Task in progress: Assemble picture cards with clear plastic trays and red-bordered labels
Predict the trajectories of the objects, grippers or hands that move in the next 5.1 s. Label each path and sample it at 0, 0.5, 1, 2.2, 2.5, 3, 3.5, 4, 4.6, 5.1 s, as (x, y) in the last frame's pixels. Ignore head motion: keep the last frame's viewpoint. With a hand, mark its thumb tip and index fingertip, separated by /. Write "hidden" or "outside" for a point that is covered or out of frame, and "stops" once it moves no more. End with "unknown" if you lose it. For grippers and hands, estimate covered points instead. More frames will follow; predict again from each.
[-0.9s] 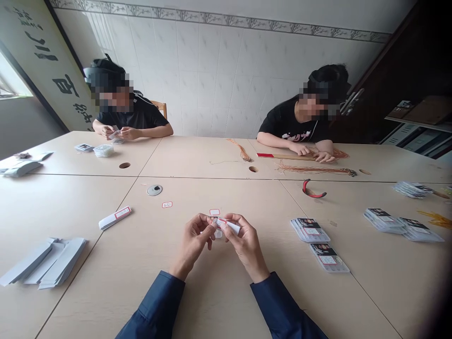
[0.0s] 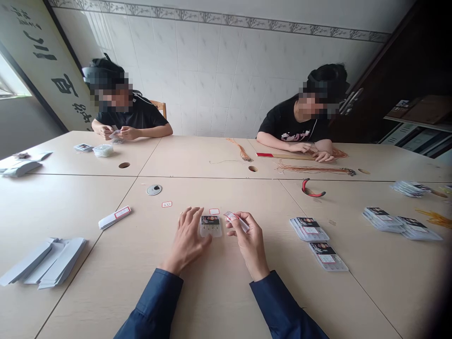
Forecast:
clear plastic tray with picture card: (210, 225) (209, 218) (211, 219) (210, 215) (213, 217) (214, 218) (214, 219) (213, 218) (215, 219) (218, 220)
white label backing strip: (237, 221) (237, 222) (235, 223) (225, 222) (229, 226) (229, 226) (229, 226) (231, 226) stops
left hand: (208, 232)/(207, 211) (211, 231)/(205, 207) (214, 227)/(210, 210) (220, 223)/(219, 219) (219, 223)/(219, 223) (220, 223)/(220, 226) (219, 222)/(220, 225) (219, 222)/(220, 225) (217, 222)/(210, 207) (217, 224)/(213, 208)
right hand: (233, 216)/(232, 218) (230, 217)/(228, 217) (229, 219)/(232, 214) (226, 222)/(222, 223) (224, 222)/(220, 220) (222, 223)/(219, 225) (222, 224)/(219, 224) (222, 223)/(221, 226) (224, 221)/(225, 222) (224, 222)/(224, 223)

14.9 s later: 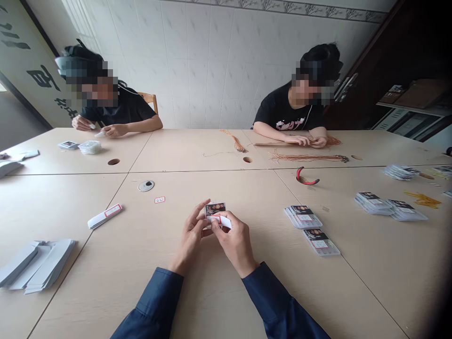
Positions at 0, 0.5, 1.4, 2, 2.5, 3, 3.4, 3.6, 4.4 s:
right hand: (213, 219)/(213, 219) (214, 219)/(212, 219) (213, 219)/(212, 219) (214, 219)/(212, 219) (214, 219)/(213, 220) (214, 220)/(213, 219) (213, 220)/(213, 219) (212, 220)/(213, 219) (222, 210)/(215, 222)

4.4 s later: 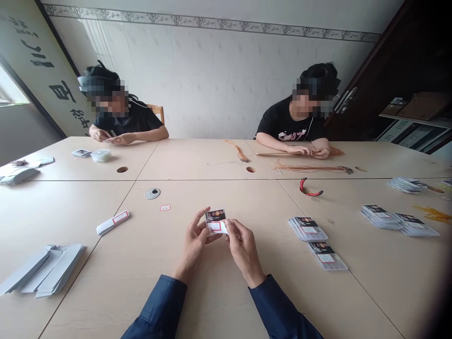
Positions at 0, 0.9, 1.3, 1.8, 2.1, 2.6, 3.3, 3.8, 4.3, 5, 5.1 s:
clear plastic tray with picture card: (216, 220) (216, 219) (214, 218) (210, 217) (210, 216) (209, 219) (207, 222) hidden hidden (208, 221) (209, 221)
white label backing strip: (220, 227) (212, 231) (221, 225) (243, 214) (238, 219) (190, 216) (32, 276) (30, 283) (39, 278) (42, 274) (42, 274)
right hand: (227, 220)/(220, 231) (218, 225)/(219, 229) (230, 221)/(232, 229) (246, 212)/(246, 216) (247, 211)/(245, 213) (198, 232)/(199, 228) (67, 255)/(60, 253) (48, 261)/(44, 262) (55, 252)/(58, 254) (70, 241)/(70, 242) (89, 226)/(88, 228)

